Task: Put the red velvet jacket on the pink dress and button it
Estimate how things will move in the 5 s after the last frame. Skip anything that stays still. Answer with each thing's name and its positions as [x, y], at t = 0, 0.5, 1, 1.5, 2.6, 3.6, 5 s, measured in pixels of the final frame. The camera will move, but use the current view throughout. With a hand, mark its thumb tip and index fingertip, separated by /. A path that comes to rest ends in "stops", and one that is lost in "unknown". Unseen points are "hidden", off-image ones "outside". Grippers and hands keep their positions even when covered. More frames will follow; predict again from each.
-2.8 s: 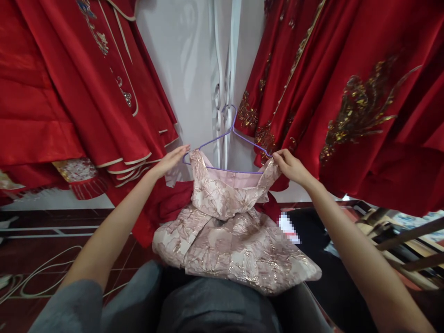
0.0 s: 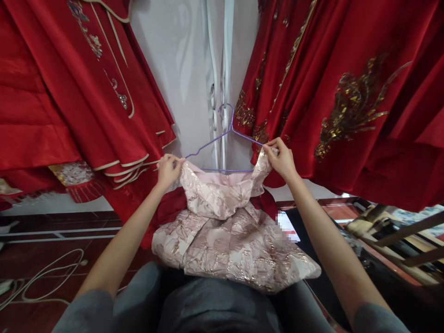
red velvet jacket: [173, 202] [173, 202] [173, 202] [174, 188] [215, 155] [233, 158] [228, 179]
pink brocade dress: [228, 227] [227, 224] [228, 225] [227, 225] [225, 253] stops
purple wire hanger: [229, 144] [228, 143] [228, 144] [228, 144] [226, 131] stops
left hand: [189, 160]/[186, 161] [173, 160]/[175, 164] [189, 138]/[195, 147] [181, 167]/[178, 165] [200, 147]/[196, 149] [183, 155]/[186, 151] [218, 178]/[222, 174]
right hand: [265, 146]/[265, 147] [264, 146]/[266, 148] [262, 148]/[264, 150] [261, 148]/[263, 149] [233, 149]/[237, 153] unknown

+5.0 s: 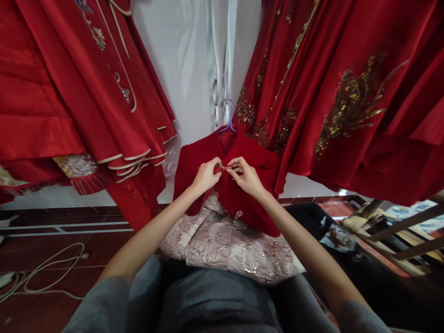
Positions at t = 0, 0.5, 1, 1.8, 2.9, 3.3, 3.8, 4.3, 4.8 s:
left hand: [219, 172]/[223, 168] [222, 173]/[225, 168] [226, 172]/[225, 170] [224, 168]/[228, 169] [212, 186]/[212, 186] [216, 195]/[214, 194] [200, 186]/[201, 181] [199, 184]/[203, 179] [203, 184]/[203, 178]
right hand: [229, 170]/[230, 167] [229, 167]/[231, 165] [229, 166]/[228, 162] [232, 183]/[235, 160] [219, 191]/[219, 186] [217, 193]/[219, 190] [219, 194]/[217, 191] [212, 189]/[213, 187] [206, 183]/[206, 180]

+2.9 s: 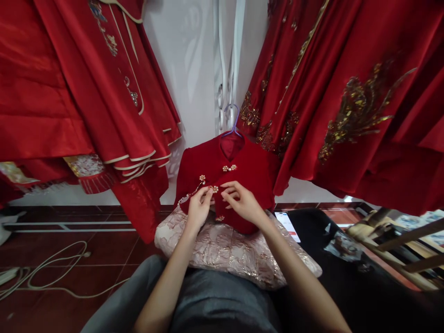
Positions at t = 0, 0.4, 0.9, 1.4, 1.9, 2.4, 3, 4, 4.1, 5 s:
left hand: [215, 189]/[215, 189] [219, 198]/[217, 197] [203, 189]/[204, 184] [202, 187]/[206, 182] [206, 187]/[206, 180] [207, 185]/[207, 181] [203, 186]/[207, 178] [205, 213]/[210, 205] [204, 211]/[209, 205] [207, 210]/[209, 205]
right hand: [222, 195]/[222, 189] [220, 196]/[222, 193] [222, 197]/[220, 194] [215, 192]/[216, 190] [209, 186]/[210, 182] [210, 184]/[210, 183] [212, 186]/[215, 180] [216, 211]/[219, 207] [215, 210]/[219, 208] [212, 208]/[216, 206]

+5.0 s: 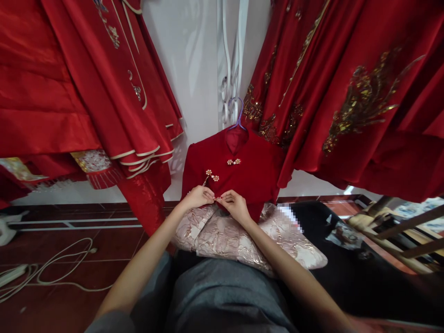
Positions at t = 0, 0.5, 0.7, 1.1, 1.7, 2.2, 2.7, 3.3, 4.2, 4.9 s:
left hand: [213, 203]/[215, 198] [216, 201]/[215, 200] [215, 201]/[216, 199] [215, 202]/[215, 200] [211, 197]/[212, 196] [216, 203]/[214, 200] [216, 201]/[214, 198] [218, 198]/[216, 193] [210, 172]/[212, 175] [217, 170]/[220, 173]
right hand: [218, 200]/[222, 198] [219, 199]/[221, 197] [219, 199]/[221, 198] [218, 200]/[221, 198] [228, 196]/[229, 188] [220, 202]/[220, 198] [218, 203]/[220, 198] [221, 203]/[223, 200] [227, 206]/[226, 202] [231, 207]/[230, 203]

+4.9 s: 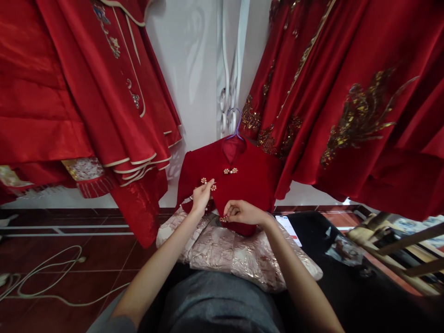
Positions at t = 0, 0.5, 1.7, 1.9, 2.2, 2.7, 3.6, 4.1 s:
red velvet jacket: [230, 182] [239, 179] [236, 175] [236, 175] [234, 175] [234, 174] [235, 156] [277, 197]
pink brocade dress: [228, 250] [228, 250] [228, 250] [228, 250] [228, 250] [228, 250] [228, 250] [229, 221]
left hand: [214, 181]/[217, 184] [235, 174]/[235, 174] [235, 174]/[237, 173] [236, 173]/[236, 171] [233, 171]/[234, 172] [229, 169]/[230, 171] [182, 152]/[184, 144] [189, 182]/[191, 175]
right hand: [227, 221]/[226, 216] [260, 222]/[250, 219] [253, 202]/[242, 198] [248, 199]/[239, 195] [239, 161]/[240, 161] [239, 152]/[236, 148] [265, 153]/[273, 152] [273, 154]/[276, 171]

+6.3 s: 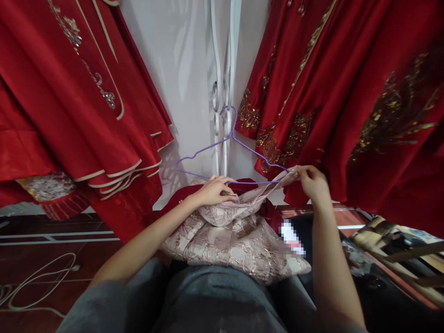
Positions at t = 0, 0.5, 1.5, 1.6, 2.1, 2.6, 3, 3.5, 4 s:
red velvet jacket: [186, 194] [186, 194] [186, 194] [186, 194] [174, 211] [212, 166] [213, 166] [230, 165] [233, 167]
left hand: [236, 198]/[236, 199] [219, 171]/[219, 172] [195, 157]/[197, 153] [196, 154]/[198, 147] [189, 187]/[188, 187] [194, 136]/[193, 140] [200, 151]/[196, 149] [178, 152]/[183, 148] [188, 167]/[184, 164]
right hand: [296, 166]/[293, 168] [267, 156]/[265, 156] [267, 156]/[267, 156] [266, 157]/[266, 157] [265, 157]/[265, 157] [263, 162]/[263, 170] unknown

